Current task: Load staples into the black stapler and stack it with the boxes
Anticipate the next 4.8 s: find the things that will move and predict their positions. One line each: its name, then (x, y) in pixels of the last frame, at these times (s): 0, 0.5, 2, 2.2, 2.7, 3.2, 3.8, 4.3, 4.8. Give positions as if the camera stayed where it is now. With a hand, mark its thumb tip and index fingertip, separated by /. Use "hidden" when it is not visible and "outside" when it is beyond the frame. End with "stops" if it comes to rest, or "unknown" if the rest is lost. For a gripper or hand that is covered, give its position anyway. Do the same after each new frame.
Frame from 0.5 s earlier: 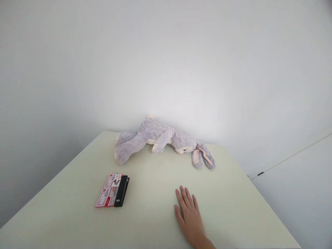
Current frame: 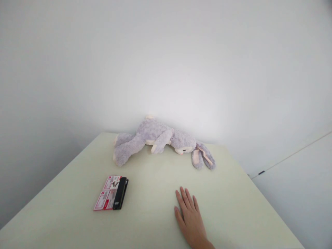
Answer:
black stapler: (120, 193) (120, 193) (155, 182) (153, 181) (162, 179) stops
red and white staple box: (109, 200) (109, 200) (109, 200) (109, 200) (109, 200) (130, 205) (172, 202) (159, 204) (174, 202)
right hand: (177, 208)/(177, 192) (176, 209)/(177, 192) (174, 173)/(170, 170) (148, 182)/(151, 175) (181, 169)/(177, 166) (172, 207)/(169, 206) (174, 198)/(177, 206) (168, 203)/(163, 206) (181, 205)/(176, 195)

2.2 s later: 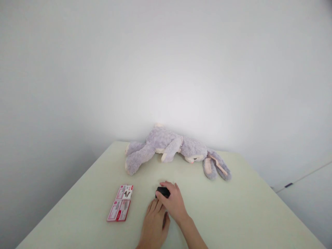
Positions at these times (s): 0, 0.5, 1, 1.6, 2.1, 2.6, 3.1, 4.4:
black stapler: (164, 192) (174, 190) (176, 190) (176, 190) (176, 190) (176, 190) (177, 190) (181, 201)
red and white staple box: (123, 210) (123, 210) (142, 217) (186, 217) (172, 219) (188, 217) (183, 220) (192, 224)
left hand: (165, 216)/(170, 202) (165, 212)/(170, 197) (138, 233)/(138, 219) (172, 225)/(176, 213) (170, 226)/(173, 206) (171, 218)/(173, 208) (163, 202)/(164, 190) (170, 209)/(170, 201)
right hand: (160, 193)/(162, 185) (194, 180)/(189, 177) (186, 223)/(182, 221) (188, 212)/(192, 223) (181, 218)/(176, 222) (196, 222)/(190, 210) (186, 223)/(180, 218) (192, 205)/(191, 210)

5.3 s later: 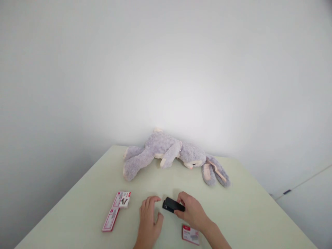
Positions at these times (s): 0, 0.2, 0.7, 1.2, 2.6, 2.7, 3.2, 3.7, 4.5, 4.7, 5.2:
black stapler: (174, 206) (184, 200) (176, 221) (175, 222) (175, 221) (175, 221) (176, 222) (175, 222) (178, 221) (200, 216) (229, 213)
red and white staple box: (190, 234) (202, 240) (167, 229) (165, 230) (165, 230) (165, 230) (165, 230) (165, 230) (197, 224) (204, 223) (220, 220)
staple box with red-bordered label: (110, 220) (110, 220) (110, 220) (111, 220) (168, 228) (168, 228) hidden hidden hidden hidden hidden
staple box with red-bordered label: (117, 200) (117, 200) (117, 200) (117, 200) (115, 209) (112, 222) (168, 227) (168, 226) (171, 226) (194, 221) (224, 216)
small white box with stapler picture: (124, 200) (124, 200) (124, 200) (124, 200) (124, 200) (124, 200) (124, 200) (128, 198) (170, 206) (189, 202) (217, 200)
left hand: (162, 217)/(167, 203) (195, 246)/(204, 246) (163, 243)/(172, 218) (115, 219)/(107, 211) (112, 217)/(118, 198) (113, 227)/(117, 208) (167, 240)/(177, 212) (127, 196)/(126, 196) (169, 217)/(172, 213) (191, 213)/(194, 212) (218, 209)/(215, 206)
right hand: (179, 212)/(179, 205) (186, 205)/(185, 197) (175, 221)/(174, 212) (174, 222)/(175, 213) (175, 222)/(175, 212) (175, 222)/(175, 212) (175, 223)/(174, 212) outside/(185, 216) (178, 243)/(179, 215) (199, 234)/(198, 211) (232, 231)/(232, 210)

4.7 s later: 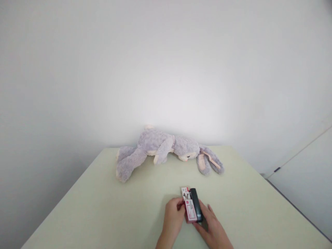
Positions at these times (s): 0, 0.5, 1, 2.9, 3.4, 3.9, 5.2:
black stapler: (196, 205) (224, 197) stops
red and white staple box: (201, 211) (215, 206) stops
staple box with red-bordered label: (191, 210) (219, 201) stops
small white box with stapler picture: (186, 194) (212, 187) stops
left hand: (187, 204)/(190, 202) (213, 195)/(210, 193) (148, 228)/(149, 212) (147, 227)/(148, 210) (149, 229)/(149, 210) stops
right hand: (197, 222)/(195, 201) (228, 213)/(227, 194) unknown

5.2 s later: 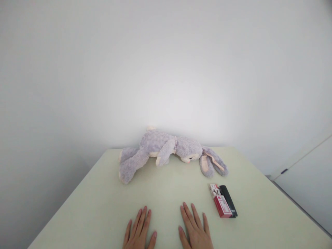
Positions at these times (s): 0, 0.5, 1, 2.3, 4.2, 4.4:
black stapler: (229, 201) (229, 201) (229, 201) (193, 217) (182, 215) (184, 217)
red and white staple box: (219, 210) (219, 210) (219, 210) (219, 210) (219, 210) (177, 242)
staple box with red-bordered label: (224, 205) (224, 205) (224, 205) (147, 198) (135, 228) (135, 228)
left hand: (152, 232)/(151, 212) (156, 222)/(156, 209) (217, 203)/(215, 197) (147, 200)/(146, 191) outside/(167, 239) outside/(166, 239)
right hand: (182, 226)/(181, 207) (184, 226)/(180, 208) (239, 196)/(235, 197) (191, 212)/(192, 204) (211, 210)/(204, 212) (190, 230)/(191, 242)

